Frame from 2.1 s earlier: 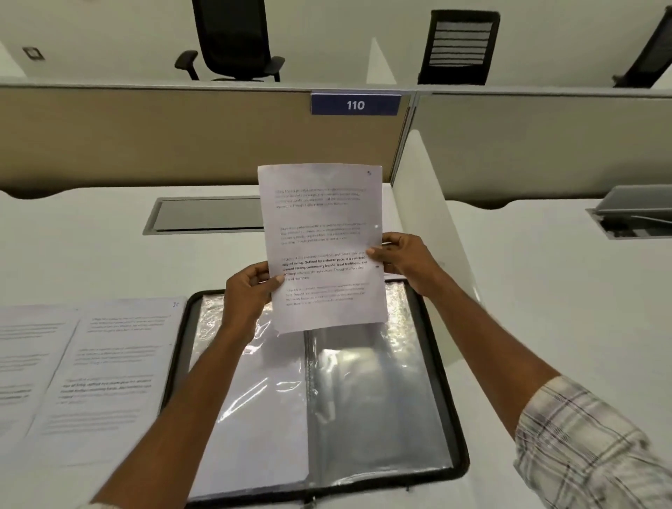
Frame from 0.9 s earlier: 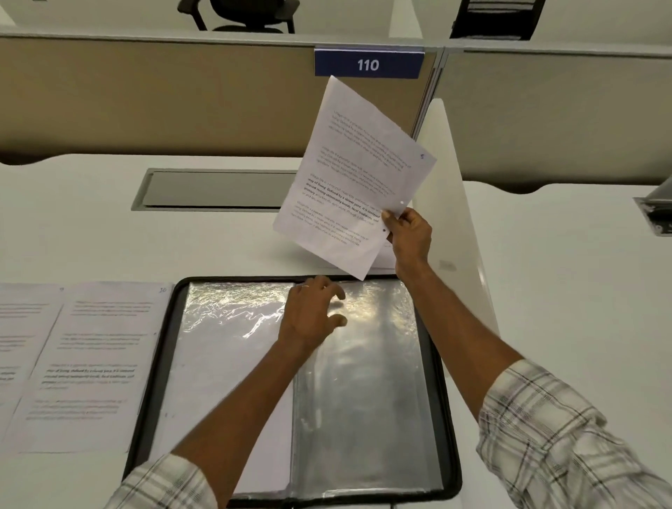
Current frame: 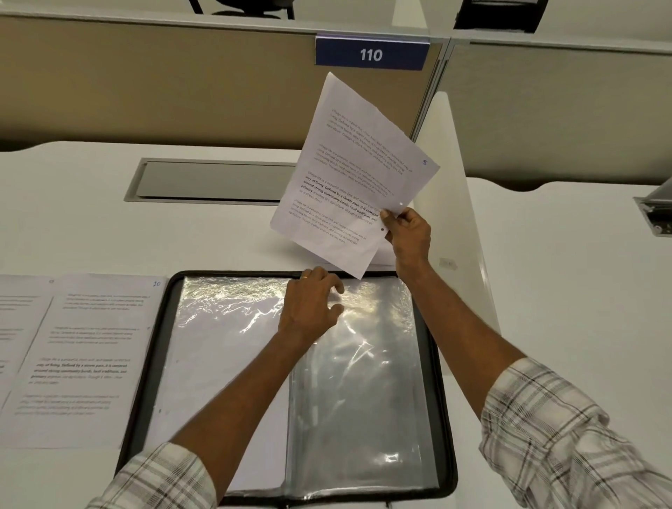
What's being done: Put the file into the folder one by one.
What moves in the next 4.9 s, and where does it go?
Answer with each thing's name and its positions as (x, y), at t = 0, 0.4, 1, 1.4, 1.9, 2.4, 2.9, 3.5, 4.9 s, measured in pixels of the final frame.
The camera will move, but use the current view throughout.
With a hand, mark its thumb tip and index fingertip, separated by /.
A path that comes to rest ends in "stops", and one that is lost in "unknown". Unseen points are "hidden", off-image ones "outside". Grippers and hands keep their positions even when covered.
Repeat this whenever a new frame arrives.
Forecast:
printed paper sheet: (352, 178) (341, 209) (355, 226) (361, 220) (365, 220) (359, 221) (359, 218) (359, 215) (361, 228)
left hand: (343, 305)/(340, 292) (345, 291)/(339, 282) (321, 284)/(316, 278) (327, 287)/(316, 261) (322, 282)/(317, 276) (321, 280)/(317, 272) (316, 279)/(313, 275) (322, 281)/(321, 277) (327, 285)/(323, 270)
right hand: (381, 215)/(384, 211) (382, 230)/(384, 223) (395, 228)/(396, 219) (400, 226)/(401, 217) (403, 228)/(403, 216) (399, 226)/(398, 212) (395, 225)/(395, 210) (385, 228)/(391, 217) (380, 243)/(379, 230)

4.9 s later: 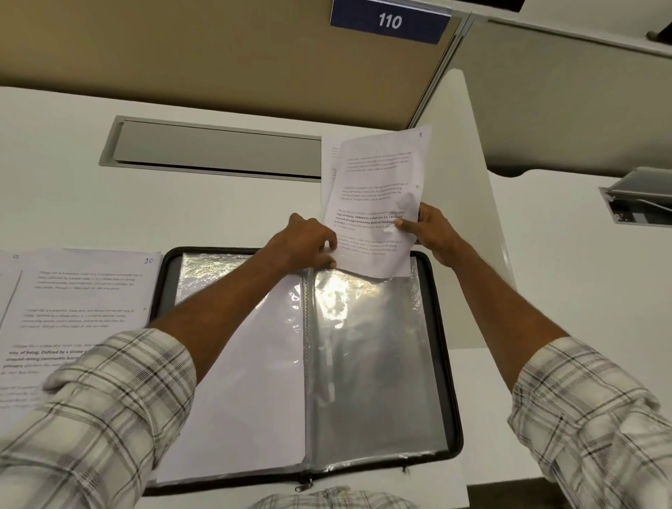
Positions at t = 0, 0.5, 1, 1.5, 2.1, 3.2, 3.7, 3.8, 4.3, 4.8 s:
printed paper sheet: (374, 206) (369, 212) (361, 233) (357, 249) (359, 258) (360, 269) (362, 309) (362, 310) (370, 351) (363, 359)
left hand: (338, 263)/(332, 248) (331, 260)/(327, 254) (358, 308)/(356, 286) (364, 322)/(357, 291) (365, 324)/(355, 290) (367, 331)/(355, 298) (372, 345)/(359, 309) (372, 351)/(360, 314) (372, 362)/(360, 323) (388, 369)/(371, 328)
right hand: (394, 222)/(391, 209) (393, 226)/(387, 213) (388, 217)/(394, 215) (385, 235)/(389, 224) (385, 219)/(385, 205) (350, 217)/(343, 215) (353, 242)/(347, 237) (353, 237)/(347, 232) (354, 274)/(346, 270) (353, 260)/(355, 264)

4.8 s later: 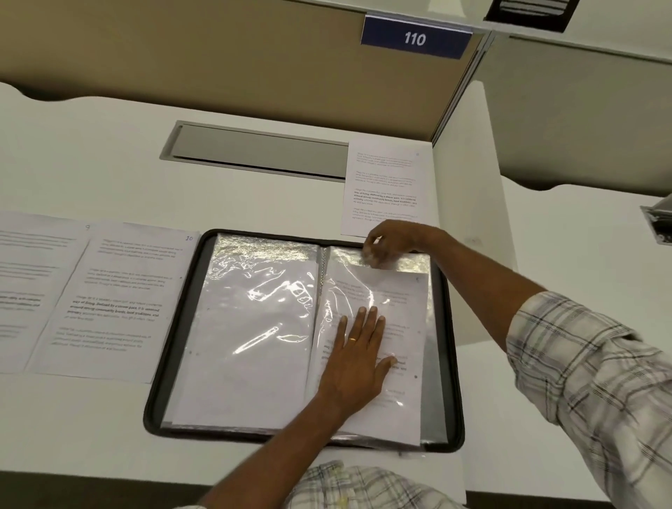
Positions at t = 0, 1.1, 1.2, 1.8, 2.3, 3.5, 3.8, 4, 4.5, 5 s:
printed paper sheet: (372, 349) (300, 329) (264, 339) (254, 338) stops
printed paper sheet: (387, 187) (387, 187) (387, 187) (387, 187) (387, 187) (374, 189) (369, 177) (359, 187) (377, 173) (391, 143)
clear plastic sleeve: (373, 342) (301, 325) (264, 333) (253, 332) stops
left hand: (392, 354)/(379, 315) (286, 328)/(250, 261) (248, 333)/(217, 267) (239, 362)/(245, 329) (300, 265)/(297, 247) (349, 202)/(338, 183) (328, 205)/(328, 190) (312, 218)/(311, 202) (300, 240)/(306, 235) (356, 290)/(355, 269)
right hand: (367, 251)/(369, 256) (332, 258)/(328, 238) (311, 307)/(308, 280) (253, 369)/(263, 331) (394, 243)/(401, 233) (406, 221)/(415, 205) (406, 202)/(414, 199) (401, 208)/(408, 199) (420, 206)/(423, 202) (422, 186)/(426, 182)

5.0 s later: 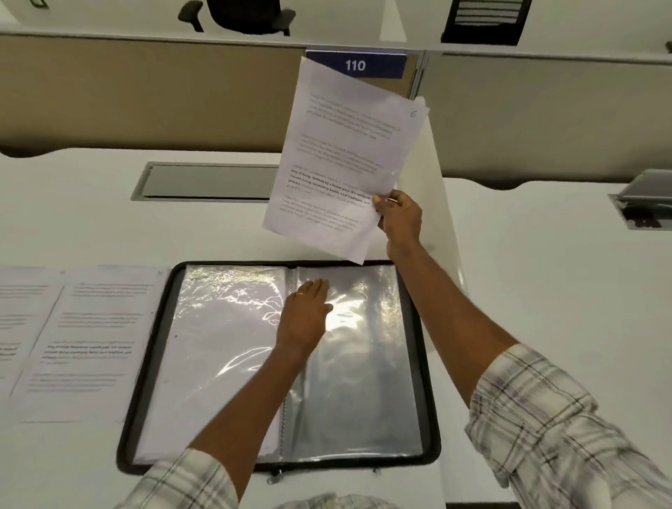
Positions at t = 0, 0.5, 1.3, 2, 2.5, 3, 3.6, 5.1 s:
printed paper sheet: (341, 163) (339, 177) (345, 186) (346, 198) (351, 203) (349, 200) (351, 202) (356, 208)
left hand: (325, 307)/(323, 286) (327, 295)/(328, 276) (327, 266)/(328, 264) (329, 268)/(328, 256) (320, 271)/(308, 266) (312, 276)/(304, 276) (312, 272)/(301, 272) (317, 274)/(306, 269)
right hand: (373, 201)/(376, 197) (370, 206)/(373, 202) (373, 210)/(376, 207) (370, 209)/(375, 204) (380, 212)/(385, 207) (378, 208)/(382, 202) (378, 208)/(383, 204) (387, 213)/(391, 204)

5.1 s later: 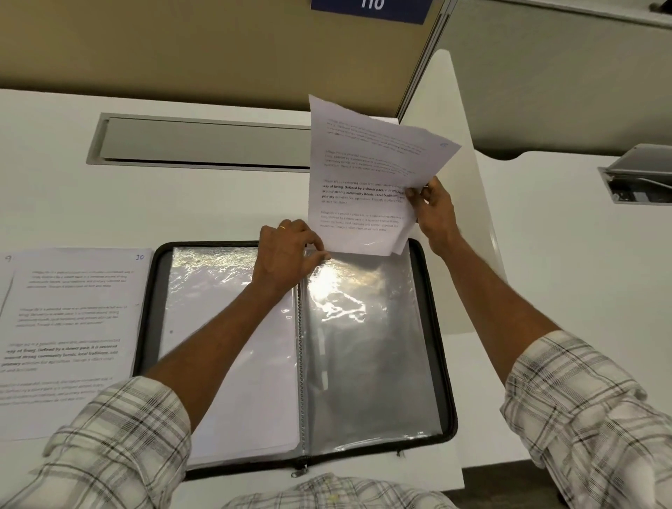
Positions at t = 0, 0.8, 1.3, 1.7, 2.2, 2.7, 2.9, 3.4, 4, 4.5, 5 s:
printed paper sheet: (368, 180) (365, 180) (363, 185) (359, 187) (352, 188) (351, 217) (351, 223) (359, 252) (355, 249) (365, 313) (368, 331)
left hand: (329, 257)/(316, 251) (323, 258)/(315, 251) (320, 264)/(308, 208) (320, 254)/(302, 200) (317, 222)/(300, 236) (315, 220)/(304, 225) (310, 231)/(301, 225) (314, 232)/(310, 215) (312, 223)/(303, 201) (363, 361)/(358, 325) (368, 364)/(358, 327)
right hand: (408, 189)/(411, 178) (403, 188)/(406, 183) (401, 191)/(401, 185) (401, 193)/(403, 188) (392, 205)/(389, 198) (382, 217)/(382, 210) (381, 217)/(381, 212) (395, 204)/(402, 194) (352, 184)/(343, 181) (356, 244)/(349, 245) (347, 261)/(341, 245)

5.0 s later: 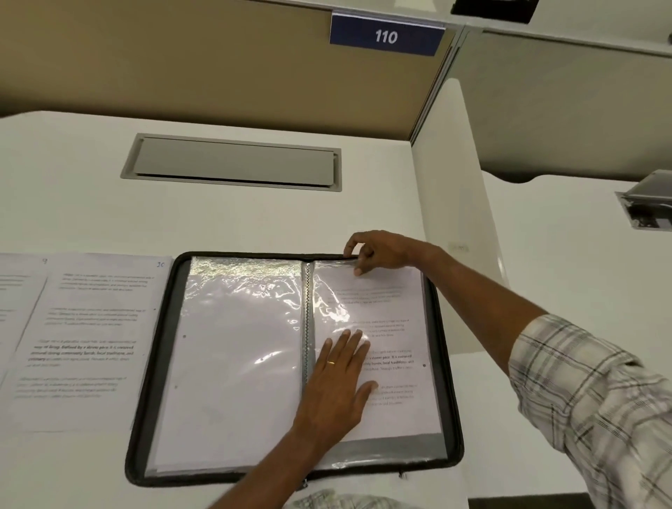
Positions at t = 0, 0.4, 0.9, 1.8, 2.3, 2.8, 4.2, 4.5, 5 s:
printed paper sheet: (374, 346) (374, 364) (375, 366) (235, 394) (185, 415) (185, 415) hidden hidden hidden
clear plastic sleeve: (376, 357) (376, 357) (376, 357) (237, 376) (224, 367) (231, 378) hidden hidden hidden
left hand: (372, 378)/(364, 341) (376, 391)/(367, 355) (381, 401)/(365, 358) (206, 362)/(192, 305) (205, 443)/(207, 398) (43, 432)/(38, 381) outside outside outside
right hand: (355, 275)/(350, 260) (357, 283)/(351, 253) (379, 281)/(383, 249) (278, 357)/(281, 322) (231, 426)/(243, 380) (131, 421)/(152, 370) outside outside outside

